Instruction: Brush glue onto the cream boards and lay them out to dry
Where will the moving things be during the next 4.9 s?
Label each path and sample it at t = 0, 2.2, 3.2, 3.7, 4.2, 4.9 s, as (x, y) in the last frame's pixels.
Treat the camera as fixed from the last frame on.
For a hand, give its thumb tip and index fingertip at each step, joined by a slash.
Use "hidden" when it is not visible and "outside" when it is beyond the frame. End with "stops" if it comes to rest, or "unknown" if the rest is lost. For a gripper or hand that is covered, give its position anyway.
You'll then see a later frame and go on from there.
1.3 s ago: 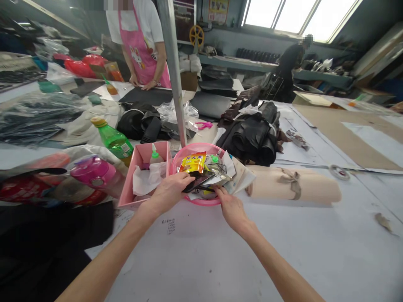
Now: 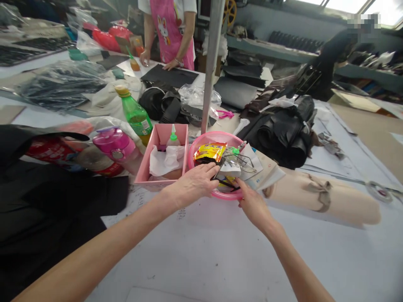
pink plastic basin: (221, 166) hidden (224, 203) outside outside outside
yellow candy packet: (210, 153) (218, 148) (217, 180) (216, 289) (216, 277) (165, 278)
black smartphone: (211, 171) hidden (217, 201) outside outside outside
left hand: (213, 192)/(216, 184) (216, 160)/(214, 162) (217, 209)/(217, 210) outside outside/(211, 297) outside

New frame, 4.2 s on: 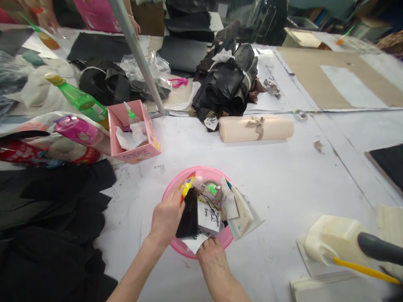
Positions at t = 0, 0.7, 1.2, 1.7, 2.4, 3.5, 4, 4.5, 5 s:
yellow candy packet: (188, 186) (153, 190) (140, 221) (145, 220) (145, 220) (146, 224) (171, 209) (161, 205) (170, 218)
black smartphone: (188, 215) (180, 206) (184, 195) (188, 193) (192, 192) (175, 209) (184, 207) (184, 207) (194, 194)
small green wrapped candy: hidden hidden hidden hidden hidden (128, 236) (148, 214) (140, 210) (153, 223)
left hand: (181, 200)/(185, 193) (143, 205)/(143, 203) (130, 229)/(130, 229) (180, 204)/(183, 202) (181, 205)/(183, 205) (142, 224)/(137, 231) (165, 210)/(157, 214) (159, 206)/(150, 210) (170, 215)/(161, 224)
right hand: (202, 247)/(198, 252) (193, 221)/(184, 211) (199, 202)/(197, 192) (202, 201)/(203, 192) (205, 203)/(204, 192) (197, 233)/(189, 221) (224, 242)/(221, 244) (210, 248)/(208, 247) (201, 209)/(199, 197)

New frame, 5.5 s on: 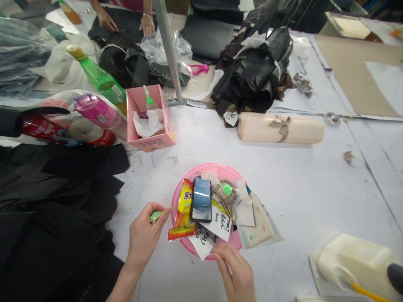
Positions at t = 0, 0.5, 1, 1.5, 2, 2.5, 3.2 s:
pink plastic basin: (210, 211) (207, 175) (199, 121) stops
small green wrapped candy: (156, 216) (163, 233) (170, 249) (168, 280) outside hidden hidden
right hand: (216, 251)/(211, 251) (218, 197)/(214, 195) (206, 143)/(204, 144) (173, 274)/(176, 285) outside unknown

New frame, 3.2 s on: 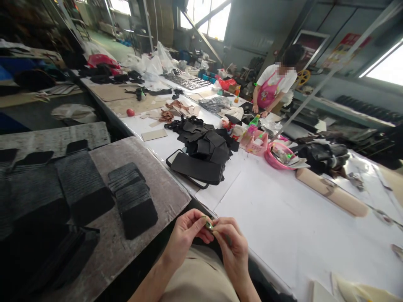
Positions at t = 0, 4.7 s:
left hand: (207, 217)/(208, 222) outside/(318, 301)
right hand: (216, 231)/(213, 235) outside

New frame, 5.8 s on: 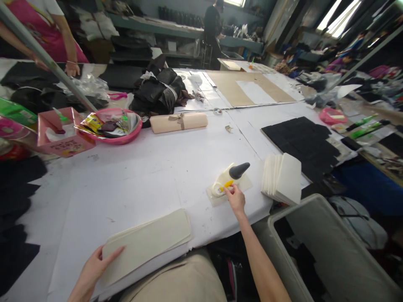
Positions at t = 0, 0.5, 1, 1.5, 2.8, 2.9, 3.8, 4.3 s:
yellow glue brush: (227, 185) (225, 195) (230, 203) (236, 204) (132, 244) (130, 245) (176, 236) (143, 262)
left hand: (122, 245)/(117, 245) (117, 256)/(109, 257) (118, 256)/(108, 258) (118, 255)/(107, 258) (108, 256)/(109, 257) stops
right hand: (226, 187)/(228, 188) (224, 195)/(222, 193) (228, 203)/(225, 200) (236, 202)/(237, 203) (120, 250)/(125, 246) (117, 251)/(123, 246) (165, 242)/(169, 237) (136, 269)/(139, 264)

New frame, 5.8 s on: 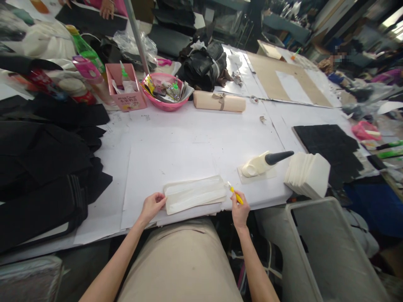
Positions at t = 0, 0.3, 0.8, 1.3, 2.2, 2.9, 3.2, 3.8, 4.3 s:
yellow glue brush: (236, 194) (202, 194) (231, 188) (176, 203) (202, 198) (231, 196) (231, 196) (197, 216) (185, 199)
right hand: (231, 194)/(230, 192) (208, 195)/(205, 192) (228, 189)/(227, 187) (176, 207)/(170, 205) (204, 201)/(203, 200) (228, 199)/(227, 195) (228, 200)/(225, 196) (202, 218)/(199, 214) (186, 200)/(184, 198)

